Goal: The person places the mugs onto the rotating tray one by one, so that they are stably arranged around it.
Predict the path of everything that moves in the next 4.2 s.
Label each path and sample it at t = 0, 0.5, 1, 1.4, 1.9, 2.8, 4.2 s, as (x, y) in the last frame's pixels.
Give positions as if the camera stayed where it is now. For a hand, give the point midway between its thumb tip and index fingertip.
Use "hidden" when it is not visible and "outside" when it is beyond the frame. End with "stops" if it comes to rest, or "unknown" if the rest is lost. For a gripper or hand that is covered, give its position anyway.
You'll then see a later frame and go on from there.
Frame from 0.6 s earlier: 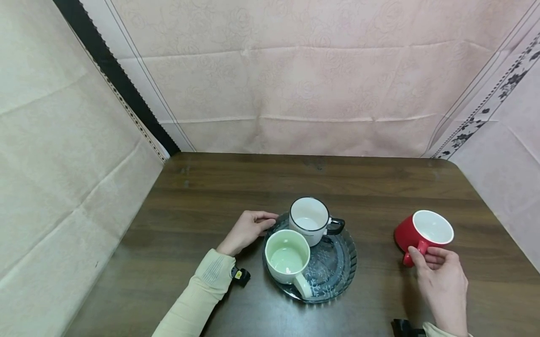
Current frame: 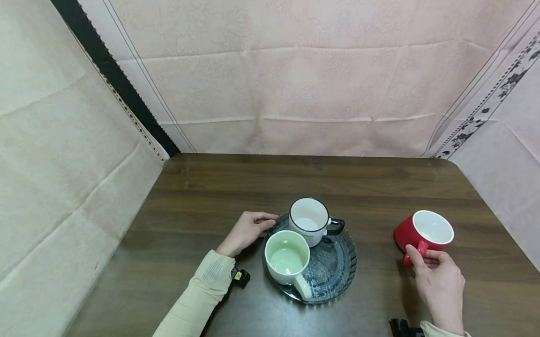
red mug with white interior: (424, 236) (424, 236) (425, 235) (426, 235) (422, 234) (419, 233) (408, 231)
right hand: (415, 251) (419, 251) (421, 252) (423, 254) stops

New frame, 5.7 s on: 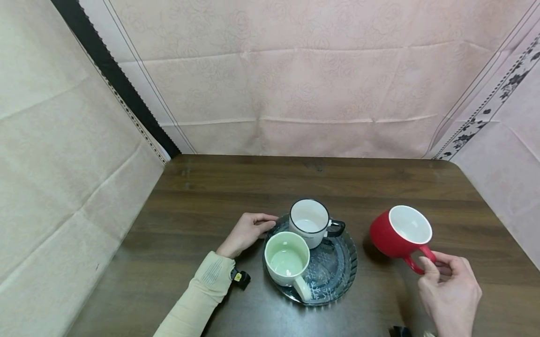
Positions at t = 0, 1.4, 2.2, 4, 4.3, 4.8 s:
red mug with white interior: (401, 233) (392, 235) (384, 237) (372, 241) (372, 242) (368, 244)
right hand: (426, 255) (423, 255) (417, 253) (406, 253) stops

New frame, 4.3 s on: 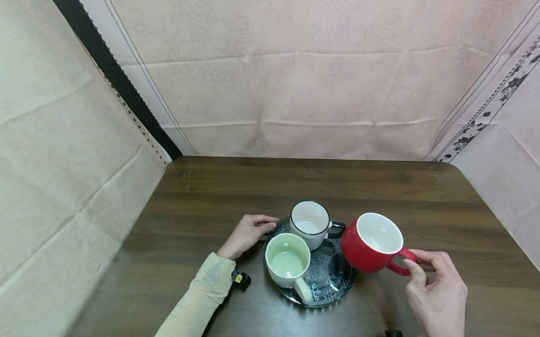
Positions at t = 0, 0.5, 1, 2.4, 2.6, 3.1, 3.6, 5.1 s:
red mug with white interior: (372, 243) (369, 245) (365, 246) (359, 248) (359, 249) (357, 250) (350, 251) (341, 253)
right hand: (406, 255) (403, 256) (398, 256) (392, 257) (391, 257) (389, 257) (382, 257) (371, 258)

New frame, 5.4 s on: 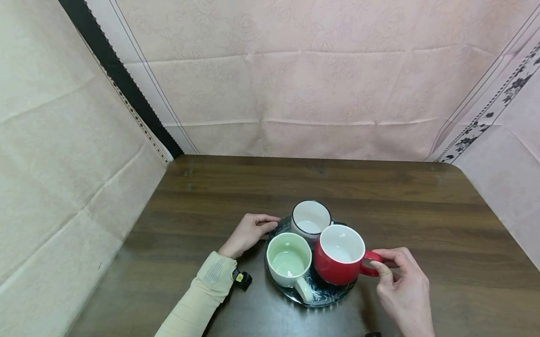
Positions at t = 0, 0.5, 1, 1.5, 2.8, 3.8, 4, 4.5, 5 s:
right hand: (371, 259) (367, 260) (365, 260) (361, 260) (358, 252) (355, 243) (354, 242) (353, 241) (351, 238)

